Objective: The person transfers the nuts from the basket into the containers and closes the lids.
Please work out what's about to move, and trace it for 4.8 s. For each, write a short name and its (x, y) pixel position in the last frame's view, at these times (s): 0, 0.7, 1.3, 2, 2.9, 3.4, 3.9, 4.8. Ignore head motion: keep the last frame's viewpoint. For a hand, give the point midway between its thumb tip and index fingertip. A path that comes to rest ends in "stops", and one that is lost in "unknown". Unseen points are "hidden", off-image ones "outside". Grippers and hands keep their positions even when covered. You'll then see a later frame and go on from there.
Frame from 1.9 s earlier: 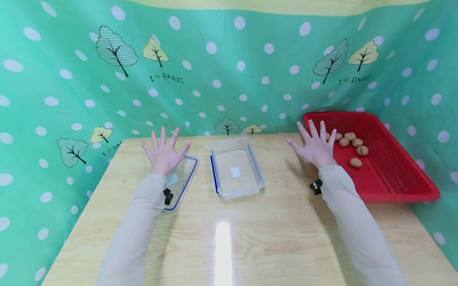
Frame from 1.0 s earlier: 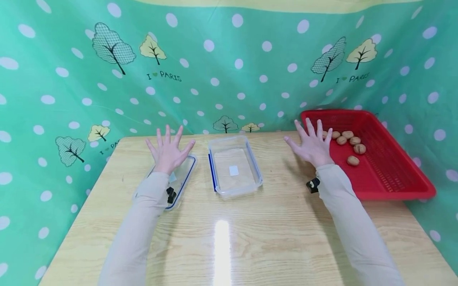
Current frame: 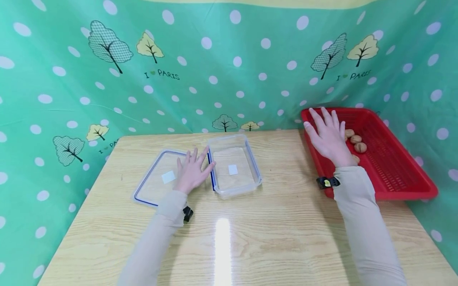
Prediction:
clear plastic container with blue clips: (234, 165) (238, 165) (242, 163) stops
brown walnut: (356, 160) (356, 160) (356, 160) (356, 160) (354, 159) (350, 153) (349, 145) (337, 137)
left hand: (207, 154) (214, 156) (219, 153) stops
right hand: (308, 116) (318, 126) (331, 128) (341, 137) (353, 154) (350, 152) (351, 144) (338, 136)

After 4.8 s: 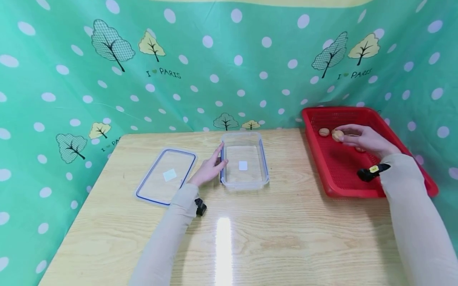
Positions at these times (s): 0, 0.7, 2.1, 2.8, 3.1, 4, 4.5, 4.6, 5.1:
brown walnut: (338, 136) (323, 131) (271, 139) (253, 139) (247, 138) (234, 143) (236, 145) stops
right hand: (339, 135) (324, 131) (270, 137) (249, 138) (244, 136) (230, 142) (231, 145) stops

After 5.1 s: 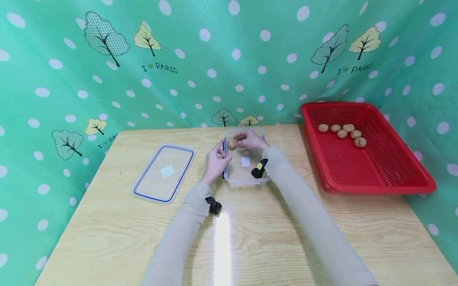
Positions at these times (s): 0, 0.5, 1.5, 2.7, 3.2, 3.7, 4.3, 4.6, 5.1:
right hand: (232, 142) (233, 134) (255, 134) (300, 122) (317, 126) (328, 128) (340, 129) (346, 132) (353, 132)

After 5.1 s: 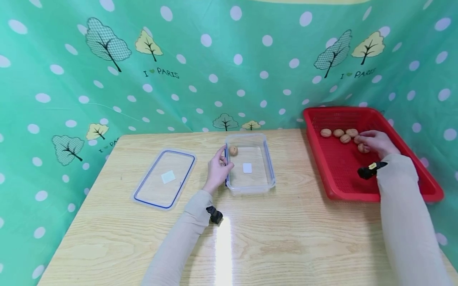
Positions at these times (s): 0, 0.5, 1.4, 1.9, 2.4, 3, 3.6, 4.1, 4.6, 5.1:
brown walnut with dark seam: (364, 148) (364, 147) (349, 152) (344, 150) (339, 148) (338, 139) (332, 131) (322, 129) (305, 128) (289, 130)
right hand: (357, 137) (364, 135) (344, 151) unknown

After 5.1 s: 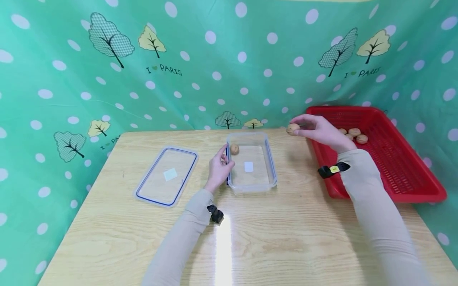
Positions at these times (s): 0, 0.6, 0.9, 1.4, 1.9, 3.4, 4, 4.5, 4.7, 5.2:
brown walnut with dark seam: (293, 129) (278, 130) (269, 131) (256, 134) (248, 137) (244, 146) stops
right hand: (291, 127) (276, 129) (267, 129) (253, 132) (246, 135) (240, 145) (240, 146) (241, 141) (242, 140) (246, 138)

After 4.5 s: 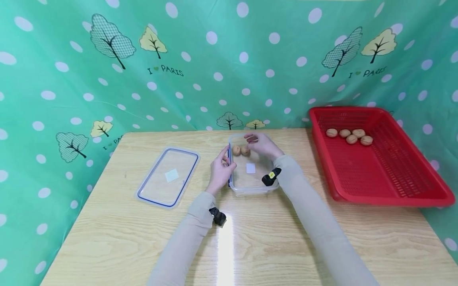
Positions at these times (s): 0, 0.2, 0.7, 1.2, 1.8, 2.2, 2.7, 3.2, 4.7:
right hand: (243, 142) (244, 141) (248, 139) (253, 140) (260, 147) (272, 148) (289, 147) (307, 143) (340, 130)

